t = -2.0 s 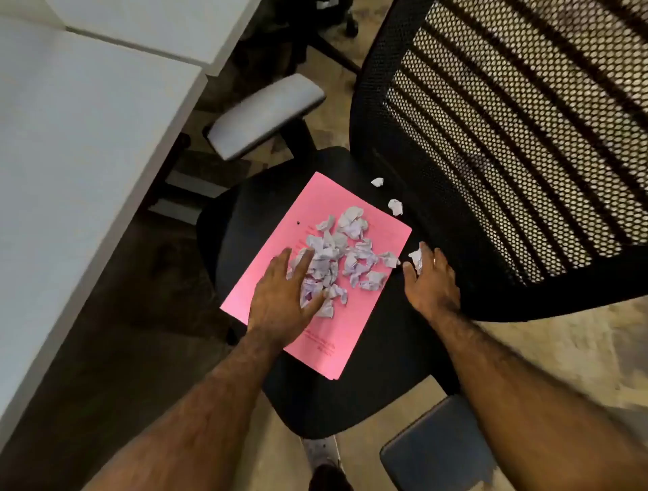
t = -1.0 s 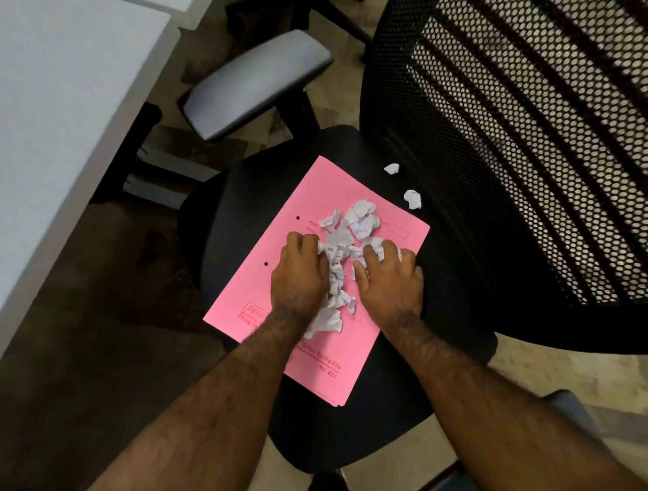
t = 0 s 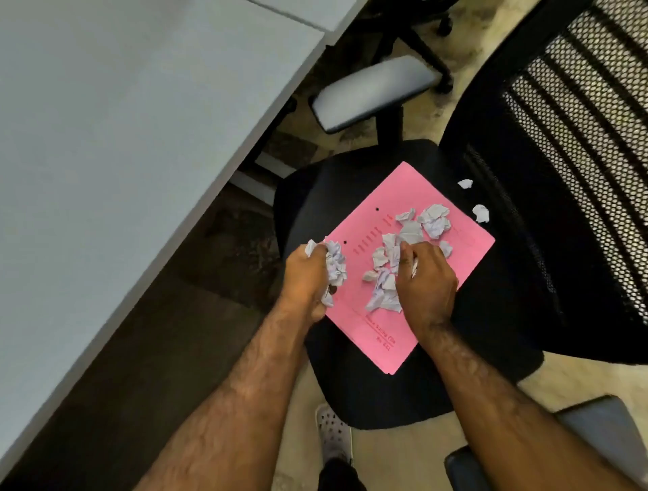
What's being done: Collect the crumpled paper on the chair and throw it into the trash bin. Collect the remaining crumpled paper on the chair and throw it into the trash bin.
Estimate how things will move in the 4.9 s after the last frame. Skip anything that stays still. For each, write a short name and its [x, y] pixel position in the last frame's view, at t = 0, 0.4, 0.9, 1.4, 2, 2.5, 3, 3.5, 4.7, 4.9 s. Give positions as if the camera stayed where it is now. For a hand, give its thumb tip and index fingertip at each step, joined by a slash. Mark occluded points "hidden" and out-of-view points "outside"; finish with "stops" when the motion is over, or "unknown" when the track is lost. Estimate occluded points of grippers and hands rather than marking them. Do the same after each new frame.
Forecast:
large bunch of crumpled paper: [331, 266] [194, 407] outside outside hidden hidden hidden hidden hidden hidden
small bunch of crumpled paper: [413, 265] [216, 386] outside outside hidden hidden hidden hidden hidden hidden
handful of crumpled paper scraps: [384, 281] [384, 281] [384, 281] [384, 281] [384, 281] [384, 281] [384, 281] [384, 281] [384, 281] [391, 265]
wad of crumpled white paper: [429, 224] [429, 224] [429, 224] [429, 224] [429, 224] [429, 224] [429, 224] [429, 224] [429, 224] [413, 227]
left hand: [325, 247]/[334, 252] [176, 390]/[190, 387] outside outside outside outside outside outside [428, 298]/[400, 256] [404, 285]/[394, 262]
right hand: [406, 246]/[405, 255] [207, 373]/[224, 381] outside outside outside outside outside outside [408, 237]/[432, 202] [398, 236]/[408, 210]

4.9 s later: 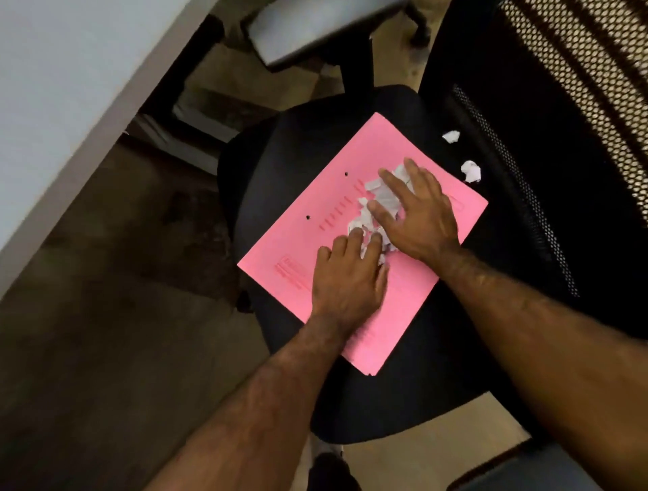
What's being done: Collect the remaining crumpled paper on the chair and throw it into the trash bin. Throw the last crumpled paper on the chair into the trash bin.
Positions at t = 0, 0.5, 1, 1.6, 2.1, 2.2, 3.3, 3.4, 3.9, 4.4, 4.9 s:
handful of crumpled paper scraps: [366, 241] [340, 256] [322, 255] [223, 296] outside outside hidden hidden hidden hidden hidden
wad of crumpled white paper: [391, 192] [370, 231] [363, 245] [308, 245] outside outside hidden hidden hidden hidden hidden
left hand: [383, 264]/[370, 238] [361, 251]/[349, 241] [329, 243]/[327, 252] [198, 313]/[210, 323] outside outside outside outside outside outside outside
right hand: [372, 204]/[383, 171] [374, 228]/[380, 216] [368, 233]/[377, 239] [304, 234]/[310, 251] outside outside outside outside outside outside outside

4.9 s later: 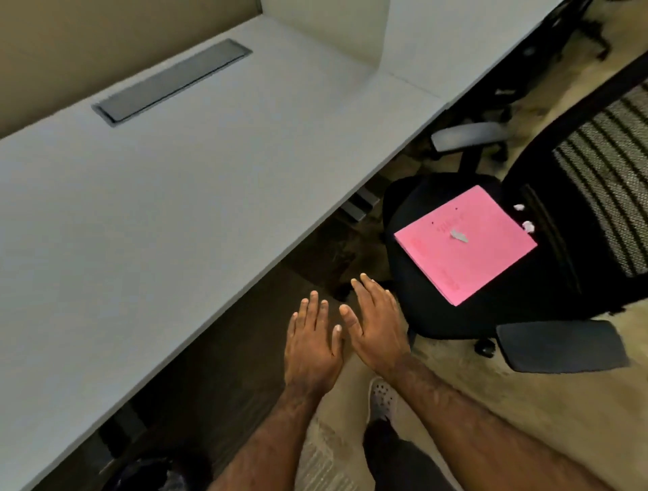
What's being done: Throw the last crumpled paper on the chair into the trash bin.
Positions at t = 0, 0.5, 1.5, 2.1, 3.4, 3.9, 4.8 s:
two small crumpled paper bits: [525, 221] [525, 221] [514, 210] [510, 209] hidden hidden hidden
left hand: [340, 324]/[326, 299] [456, 245]/[453, 222] [463, 247]/[462, 233] [458, 249]/[451, 242] outside outside [178, 461]/[190, 460]
right hand: [345, 304]/[352, 281] [479, 246]/[486, 222] [506, 225]/[518, 198] [507, 199]/[510, 211] [145, 459]/[161, 462] outside [173, 452]/[189, 426]

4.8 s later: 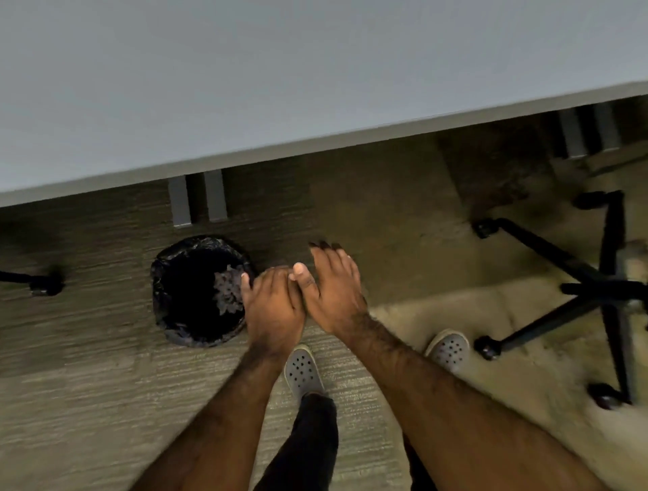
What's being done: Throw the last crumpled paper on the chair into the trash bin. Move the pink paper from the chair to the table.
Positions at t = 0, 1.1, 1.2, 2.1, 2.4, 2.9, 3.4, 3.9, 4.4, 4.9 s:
left hand: [290, 275]/[294, 282] outside outside outside outside unknown
right hand: [298, 264]/[311, 247] outside outside outside outside unknown

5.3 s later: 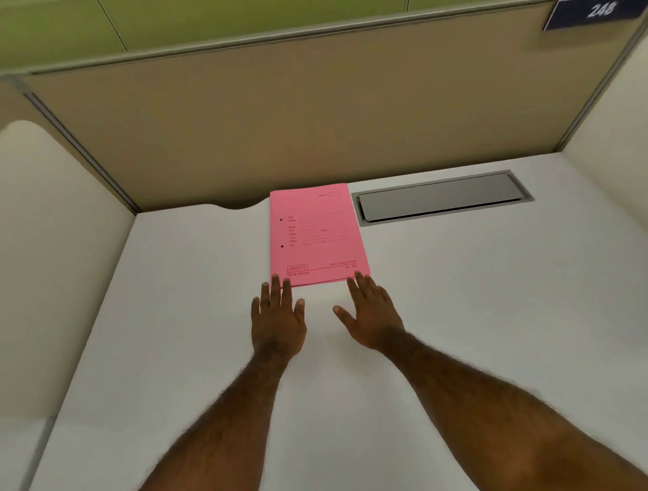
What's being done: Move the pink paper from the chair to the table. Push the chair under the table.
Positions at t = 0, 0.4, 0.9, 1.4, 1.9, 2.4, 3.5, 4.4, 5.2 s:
left hand: [302, 300]/[284, 278] [297, 401]/[275, 361] outside outside unknown
right hand: [336, 305]/[352, 273] [348, 397]/[369, 351] outside unknown

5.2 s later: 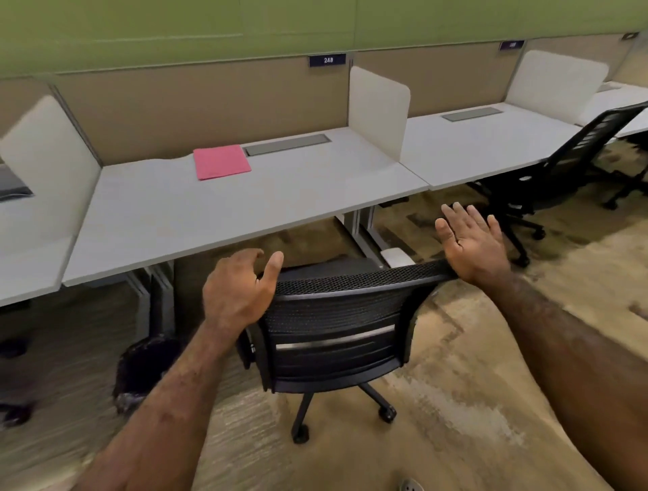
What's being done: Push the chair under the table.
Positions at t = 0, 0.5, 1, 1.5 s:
black mesh office chair: [336, 329] [306, 306] [283, 283] [269, 270]
left hand: [279, 253]/[264, 253] [244, 221]/[222, 212] [221, 190]/[201, 190] [208, 175]/[190, 179]
right hand: [440, 225]/[447, 208] [372, 193]/[381, 189] [330, 160]/[335, 164] [307, 145]/[313, 154]

